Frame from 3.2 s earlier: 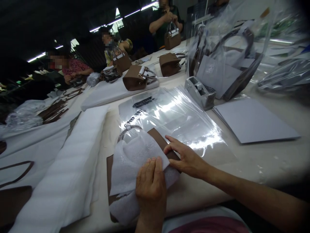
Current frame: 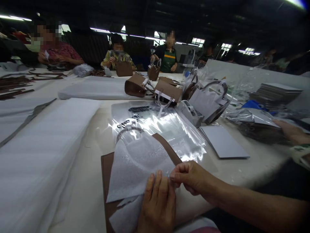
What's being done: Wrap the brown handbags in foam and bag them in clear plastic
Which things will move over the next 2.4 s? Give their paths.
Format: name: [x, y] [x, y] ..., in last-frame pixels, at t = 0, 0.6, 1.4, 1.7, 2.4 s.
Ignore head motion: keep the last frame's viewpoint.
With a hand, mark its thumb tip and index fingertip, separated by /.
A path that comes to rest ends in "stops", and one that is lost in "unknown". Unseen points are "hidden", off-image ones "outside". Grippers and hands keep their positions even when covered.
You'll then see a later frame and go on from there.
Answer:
brown handbag wrapped in white foam: [138, 170] [139, 172] [142, 177] [144, 175] [147, 177]
left hand: [168, 195]/[173, 184] [173, 193]/[174, 182] [164, 212]/[170, 202] outside/[116, 231] [117, 215]/[119, 217]
right hand: [169, 176]/[174, 182] [176, 182]/[181, 172] [134, 191]/[121, 165] [141, 205]/[120, 174] [131, 185]/[115, 173]

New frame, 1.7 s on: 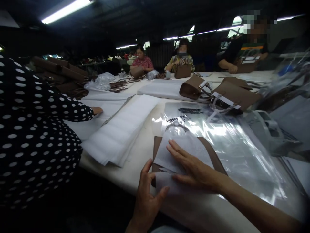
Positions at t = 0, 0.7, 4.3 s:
left hand: [163, 184]/[159, 178] [161, 169]/[161, 173] unknown
right hand: [177, 175]/[168, 147] [173, 159]/[165, 145] unknown

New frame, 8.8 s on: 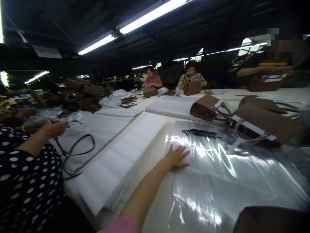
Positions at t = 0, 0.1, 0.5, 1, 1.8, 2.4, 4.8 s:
clear plastic bag with black print: [223, 175] [222, 177] [219, 185] [214, 188] [208, 178] [209, 188] [177, 179]
left hand: [191, 170]/[190, 154] [193, 175]/[192, 157] [191, 178]/[192, 173] [181, 170]/[180, 172] [176, 172]/[180, 180] [177, 211]/[182, 223] [155, 176]/[139, 167]

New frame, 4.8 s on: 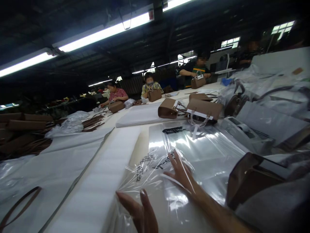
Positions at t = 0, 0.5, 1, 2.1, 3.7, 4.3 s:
brown handbag wrapped in white foam: [271, 197] [271, 197] [271, 197] outside [208, 186] [184, 176]
clear plastic bag with black print: [162, 184] [166, 176] [178, 184] [177, 199] [193, 175] [176, 175]
left hand: [143, 193]/[122, 195] [173, 213]/[165, 197] [162, 183]/[169, 179] [189, 179]/[182, 185] [177, 209]/[173, 202] outside/[183, 226]

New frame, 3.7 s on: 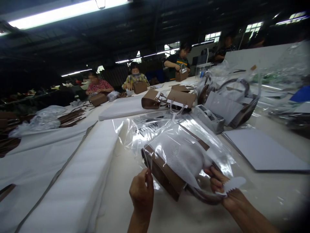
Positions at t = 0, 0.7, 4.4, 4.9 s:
brown handbag wrapped in white foam: [177, 159] [160, 153] hidden [150, 147]
clear plastic bag with black print: [162, 149] [149, 153] hidden [150, 157]
left hand: [149, 173]/[146, 169] [159, 189]/[146, 177] [120, 188]/[119, 186] unknown
right hand: [211, 169]/[214, 171] [191, 159]/[191, 162] unknown

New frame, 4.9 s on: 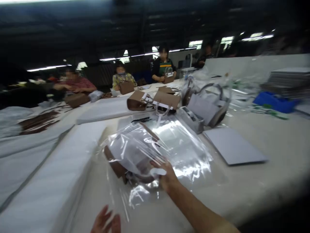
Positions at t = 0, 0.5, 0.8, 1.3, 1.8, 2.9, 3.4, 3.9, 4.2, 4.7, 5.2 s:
clear plastic bag with black print: [133, 162] [126, 154] stops
white cardboard sheet: [233, 146] [233, 146] [233, 146] [233, 143] [235, 159] [253, 147] [215, 171] [198, 214] outside outside [205, 223]
white cardboard sheet: hidden hidden hidden hidden hidden hidden hidden hidden hidden [220, 170] [242, 152]
right hand: [156, 161]/[157, 158] [234, 159]/[227, 151] [236, 163]/[227, 155] [237, 165]/[230, 159] [221, 138]/[216, 134] [227, 119]/[229, 120] unknown

